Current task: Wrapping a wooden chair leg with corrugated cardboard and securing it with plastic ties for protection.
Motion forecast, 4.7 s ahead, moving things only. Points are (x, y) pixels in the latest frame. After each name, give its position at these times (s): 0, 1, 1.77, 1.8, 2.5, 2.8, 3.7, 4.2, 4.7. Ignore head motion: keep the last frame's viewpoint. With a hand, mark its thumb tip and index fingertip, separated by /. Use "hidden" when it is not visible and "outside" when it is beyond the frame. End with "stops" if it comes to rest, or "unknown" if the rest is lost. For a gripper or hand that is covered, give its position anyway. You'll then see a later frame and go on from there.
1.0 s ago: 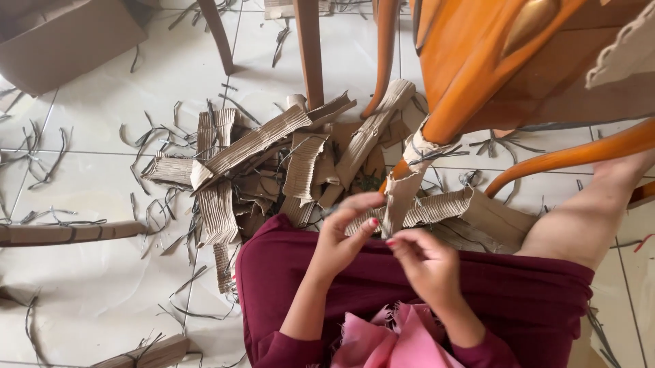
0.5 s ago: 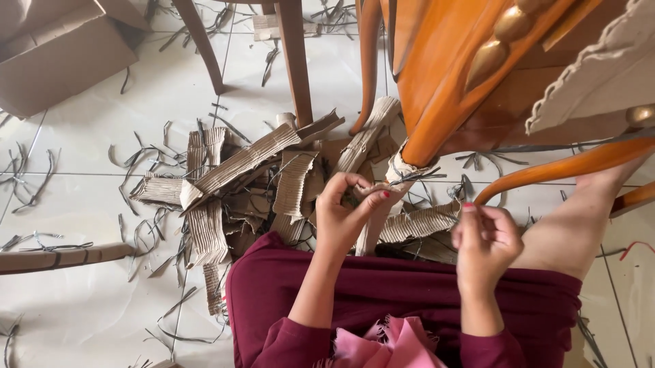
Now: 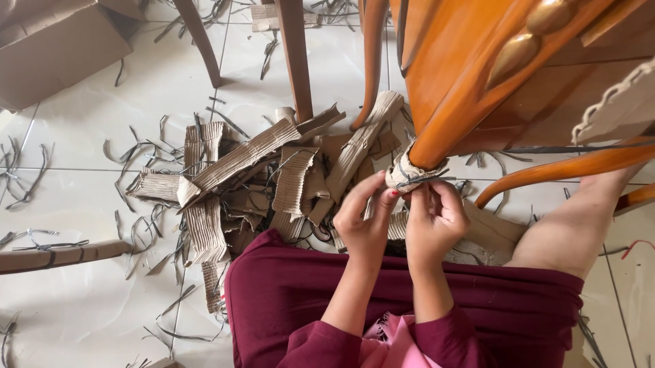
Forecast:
dark grey plastic tie: (409, 181) (393, 198) (391, 204) (389, 206) (406, 204) (415, 219) (410, 224) (417, 245) (414, 244)
left hand: (399, 190)/(384, 176) (374, 185)/(366, 158) (386, 216)/(378, 202) (388, 217)/(380, 205) (401, 242)/(400, 230) (403, 214)/(414, 207) (403, 207)/(412, 212) (405, 234)/(424, 240) (398, 215)/(405, 214)
right hand: (421, 181)/(416, 183) (395, 198)/(388, 215) (410, 200)/(403, 197) (409, 200)/(403, 196) (401, 219)/(392, 219) (414, 238)/(404, 231) (428, 218)/(430, 204) (398, 216)/(390, 204) (410, 224)/(407, 220)

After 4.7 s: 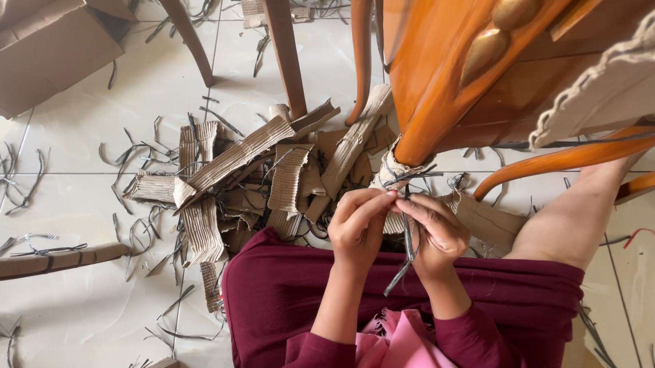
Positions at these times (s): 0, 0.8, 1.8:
dark grey plastic tie: (406, 225) (403, 212) (389, 195)
left hand: (390, 198)/(396, 196) (397, 204)/(404, 194) (372, 199)/(362, 194)
right hand: (402, 206)/(400, 202) (400, 233)/(406, 222) (415, 207)/(399, 199)

